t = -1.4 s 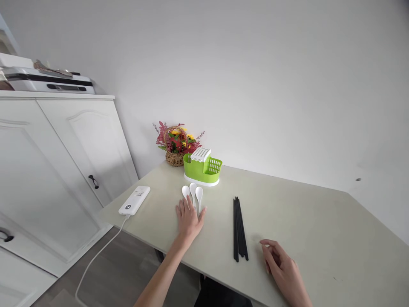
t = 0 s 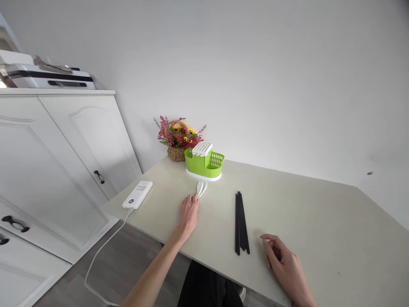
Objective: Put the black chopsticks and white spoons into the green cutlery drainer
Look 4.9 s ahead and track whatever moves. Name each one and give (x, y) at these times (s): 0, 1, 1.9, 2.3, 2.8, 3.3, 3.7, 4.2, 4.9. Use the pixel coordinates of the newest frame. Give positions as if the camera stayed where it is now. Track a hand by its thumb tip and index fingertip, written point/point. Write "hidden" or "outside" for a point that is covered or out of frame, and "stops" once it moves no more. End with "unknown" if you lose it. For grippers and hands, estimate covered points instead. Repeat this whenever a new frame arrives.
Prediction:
green cutlery drainer: (204, 164) (204, 164) (204, 164) (204, 164) (204, 164) (206, 161) (207, 161) (243, 167) (270, 178)
white spoon: (203, 189) (278, 219) (272, 221) (276, 224) (280, 230) stops
two white spoons: (199, 189) (275, 219) (269, 219) (270, 220) (267, 227) stops
left hand: (196, 201)/(197, 196) (273, 236)/(275, 234) (276, 240)/(270, 235) (282, 243)/(268, 231) (271, 222)/(260, 216) (209, 149)/(204, 139) (212, 153)/(209, 147) (259, 161)/(254, 155) (282, 170)/(282, 169)
right hand: (264, 242)/(261, 238) (278, 210)/(276, 206) (273, 211)/(269, 209) (281, 210)/(274, 209) (291, 211)/(283, 209) (297, 212)/(289, 211) stops

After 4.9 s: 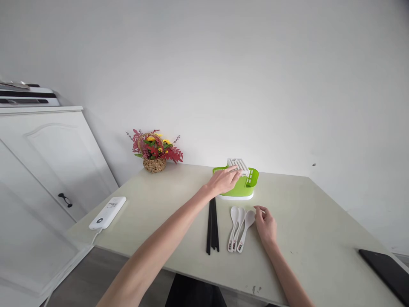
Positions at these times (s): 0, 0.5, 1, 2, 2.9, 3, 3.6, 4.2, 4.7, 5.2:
left hand: (240, 174)/(243, 173) (230, 186)/(230, 182) (231, 186)/(233, 184) (219, 223)/(216, 209) (219, 227)/(218, 211) (219, 227)/(218, 211) (218, 232)/(218, 214) (208, 224)/(211, 216) (206, 225)/(206, 225) (205, 223)/(207, 222)
right hand: (258, 210)/(254, 209) (257, 210)/(254, 210) (256, 209)/(253, 209) (256, 211)/(253, 211) (256, 211)/(254, 211) (256, 211)/(254, 211) (256, 212)/(254, 212) (267, 224)/(263, 223) (263, 246)/(262, 244) (262, 244)/(261, 246)

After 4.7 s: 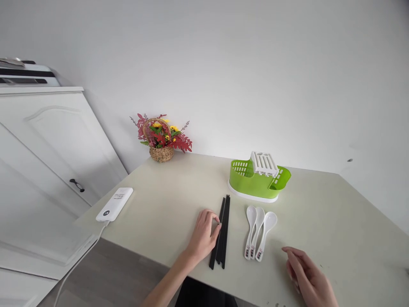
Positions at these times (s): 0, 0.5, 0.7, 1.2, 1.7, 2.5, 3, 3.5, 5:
pair of black chopsticks: (218, 231) (218, 228) (217, 228) (215, 228) (207, 214) (210, 187) (216, 202) (214, 202) (245, 160)
left hand: (218, 225)/(219, 225) (218, 223)/(220, 221) (218, 223)/(219, 220) (215, 224)/(216, 221) (205, 218)/(204, 218) (211, 192)/(211, 192) (217, 206)/(217, 206) (216, 213)/(217, 213) (207, 200)/(208, 208)
right hand: (288, 255)/(283, 250) (287, 254)/(282, 252) (286, 253)/(282, 253) (286, 255)/(281, 251) (286, 257)/(282, 252) (282, 248)/(277, 245) (220, 196)/(224, 179) (215, 184)/(220, 191) (250, 142)/(250, 147)

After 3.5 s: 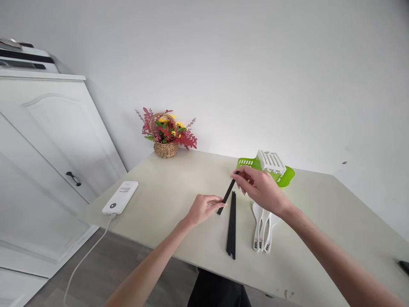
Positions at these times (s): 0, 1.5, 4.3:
pair of black chopsticks: (228, 193) (253, 157) (253, 154)
left hand: (227, 205)/(226, 205) (216, 194)/(216, 202) (214, 220)/(216, 226)
right hand: (233, 175)/(235, 182) (258, 140)/(257, 144) unknown

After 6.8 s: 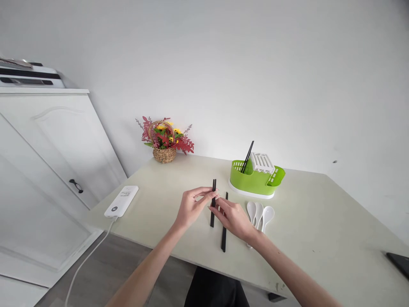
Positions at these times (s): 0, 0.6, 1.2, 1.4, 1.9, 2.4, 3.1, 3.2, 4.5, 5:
pair of black chopsticks: (213, 203) (232, 139) (243, 151) (244, 154) stops
pair of black chopsticks: (224, 231) (224, 231) (224, 231) (224, 231) (224, 231) (222, 222) (222, 179) (227, 184) (235, 186) (234, 185)
left hand: (217, 194)/(219, 192) (233, 122)/(230, 124) (250, 140)/(246, 143) (251, 144)/(247, 146) (223, 151)/(221, 154) (224, 211)/(224, 210) (225, 173)/(224, 176) (225, 175)/(226, 177) (223, 179)/(223, 182) (221, 177)/(221, 181)
right hand: (212, 208)/(216, 214) (290, 217)/(286, 216) (308, 230)/(303, 228) (308, 230)/(303, 228) (308, 231)/(305, 231) (309, 233)/(307, 232) (285, 215)/(281, 212) (262, 203)/(257, 201) (252, 189)/(248, 192) (254, 188)/(250, 189)

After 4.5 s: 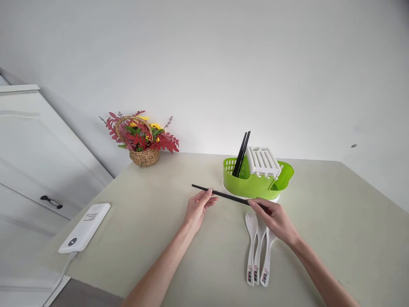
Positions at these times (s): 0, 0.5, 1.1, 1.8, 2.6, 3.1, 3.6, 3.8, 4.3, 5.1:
white spoon: (268, 253) (268, 253) (268, 253) (268, 253) (268, 253) (268, 253) (268, 253) (271, 248) (289, 176) (233, 173)
pair of black chopsticks: (229, 197) (227, 195) (225, 193) (203, 141) (233, 153) (237, 155) stops
left hand: (211, 191)/(213, 192) (208, 189)/(210, 191) (207, 189)/(208, 191) (197, 132)/(193, 135) (238, 145)/(233, 146) (202, 174)/(204, 180) (203, 190)/(204, 197) (201, 192)/(203, 199) (201, 196)/(203, 204) (205, 204)/(207, 211)
right hand: (250, 204)/(245, 205) (252, 203)/(247, 200) (257, 197)/(253, 200) (282, 192)/(273, 190) (285, 193)/(274, 189) (288, 206)/(281, 206) (276, 222)/(272, 221) (280, 224)/(280, 231) (332, 165)/(332, 165) (249, 172)/(242, 171)

